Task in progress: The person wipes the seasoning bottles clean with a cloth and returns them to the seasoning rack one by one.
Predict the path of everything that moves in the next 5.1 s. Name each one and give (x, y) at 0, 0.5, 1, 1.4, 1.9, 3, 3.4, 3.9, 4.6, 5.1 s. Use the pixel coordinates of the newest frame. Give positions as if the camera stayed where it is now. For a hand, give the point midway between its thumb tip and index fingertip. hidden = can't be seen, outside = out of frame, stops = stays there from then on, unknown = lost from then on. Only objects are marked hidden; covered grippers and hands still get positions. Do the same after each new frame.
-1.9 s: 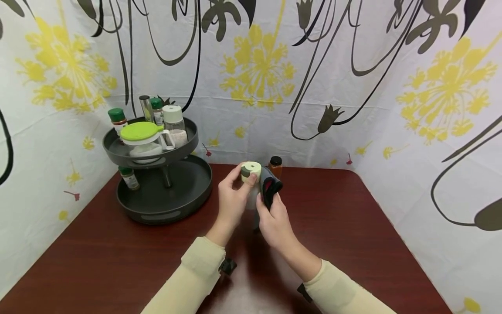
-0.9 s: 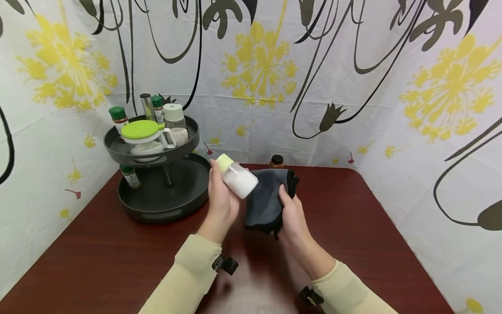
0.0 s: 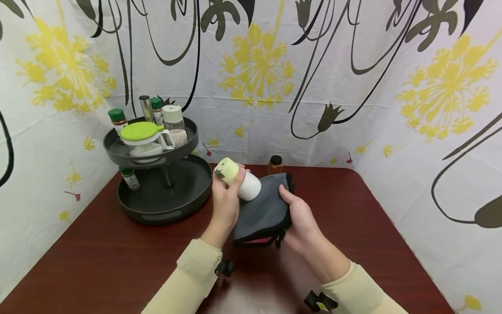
white seasoning bottle with pale yellow lid: (238, 180) (245, 181) (237, 178) (246, 181) (239, 181) (249, 183) (237, 182) (247, 184) (243, 181) (249, 181)
folded gray cloth: (262, 209) (264, 204) (265, 207) (264, 205) (266, 206) (271, 202) (261, 213) (272, 199) stops
left hand: (245, 166) (251, 168) (243, 166) (250, 168) (246, 169) (254, 171) (244, 170) (252, 173) (249, 169) (255, 169)
right hand: (278, 185) (273, 182) (278, 185) (272, 181) (276, 183) (276, 180) (270, 188) (279, 177) (287, 173) (279, 176)

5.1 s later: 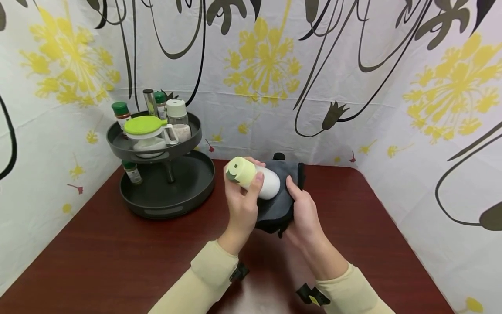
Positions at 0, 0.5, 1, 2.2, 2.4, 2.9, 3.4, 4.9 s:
white seasoning bottle with pale yellow lid: (254, 178) (247, 179) (249, 180) (253, 184) (257, 185) (249, 182) (259, 183) (227, 190)
folded gray cloth: (280, 197) (279, 194) (273, 206) (283, 199) (285, 199) (283, 205) (277, 212) (280, 208)
left hand: (260, 166) (254, 167) (257, 168) (260, 173) (263, 174) (256, 171) (268, 171) (236, 179)
right hand: (284, 174) (292, 171) (282, 181) (299, 174) (295, 175) (294, 179) (282, 184) (297, 185)

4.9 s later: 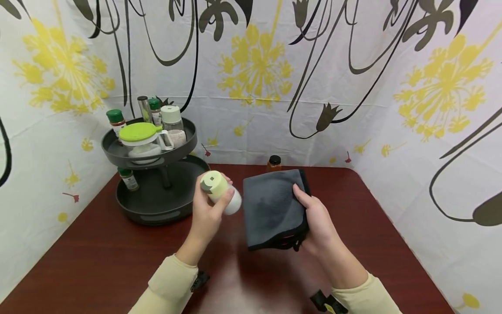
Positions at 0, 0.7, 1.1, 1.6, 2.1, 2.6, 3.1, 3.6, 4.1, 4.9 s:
white seasoning bottle with pale yellow lid: (222, 193) (148, 190) (142, 190) (142, 193) stops
folded gray cloth: (275, 209) (283, 211) (281, 214) (279, 218) (281, 218) (289, 212) (308, 210) (317, 211) (324, 214) (315, 216)
left hand: (231, 182) (155, 174) (146, 175) (144, 179) (145, 180) (185, 180) (239, 186) (273, 168) (276, 168) (250, 164)
right hand: (290, 186) (299, 189) (296, 191) (295, 196) (297, 196) (306, 191) (333, 191) (343, 195) (347, 199) (339, 198)

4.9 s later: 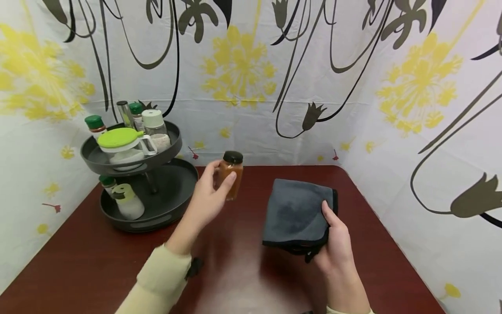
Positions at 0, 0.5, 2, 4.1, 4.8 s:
folded gray cloth: (299, 215) (283, 212) (250, 194) (261, 192) (247, 185)
orange spice jar with black cap: (230, 175) (237, 217) hidden (241, 195) (236, 211)
left hand: (235, 166) (244, 208) (251, 210) (252, 191) (254, 206)
right hand: (322, 197) (297, 199) (251, 201) (263, 182) (248, 188)

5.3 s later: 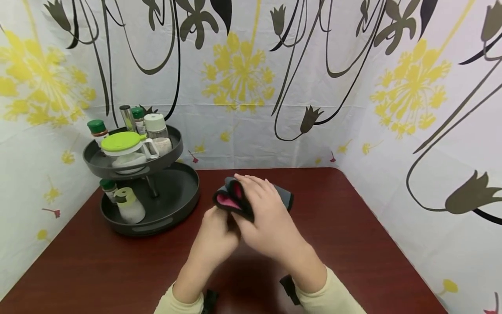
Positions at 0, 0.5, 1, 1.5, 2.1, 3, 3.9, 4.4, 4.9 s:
folded gray cloth: (245, 195) (241, 197) (255, 188) (262, 192) (258, 210) (261, 198) (260, 198) (254, 223) (260, 200)
orange spice jar with black cap: (241, 209) (240, 209) (239, 210) (246, 205) (242, 200) (244, 204) (244, 203) (239, 197) (243, 197)
left hand: (246, 213) (242, 207) (253, 203) (253, 203) (247, 198) (249, 202) (249, 203) (244, 194) (246, 192)
right hand: (238, 193) (240, 196) (258, 189) (265, 190) (257, 197) (262, 191) (261, 192) (253, 208) (258, 199)

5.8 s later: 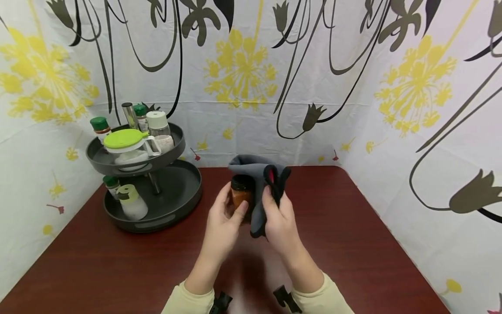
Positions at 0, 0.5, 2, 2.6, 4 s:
folded gray cloth: (261, 185) (258, 209) (261, 203) (259, 220) (260, 211)
left hand: (246, 189) (240, 184) (253, 197) (246, 190) (249, 190)
right hand: (264, 192) (255, 199) (261, 199) (254, 211) (254, 205)

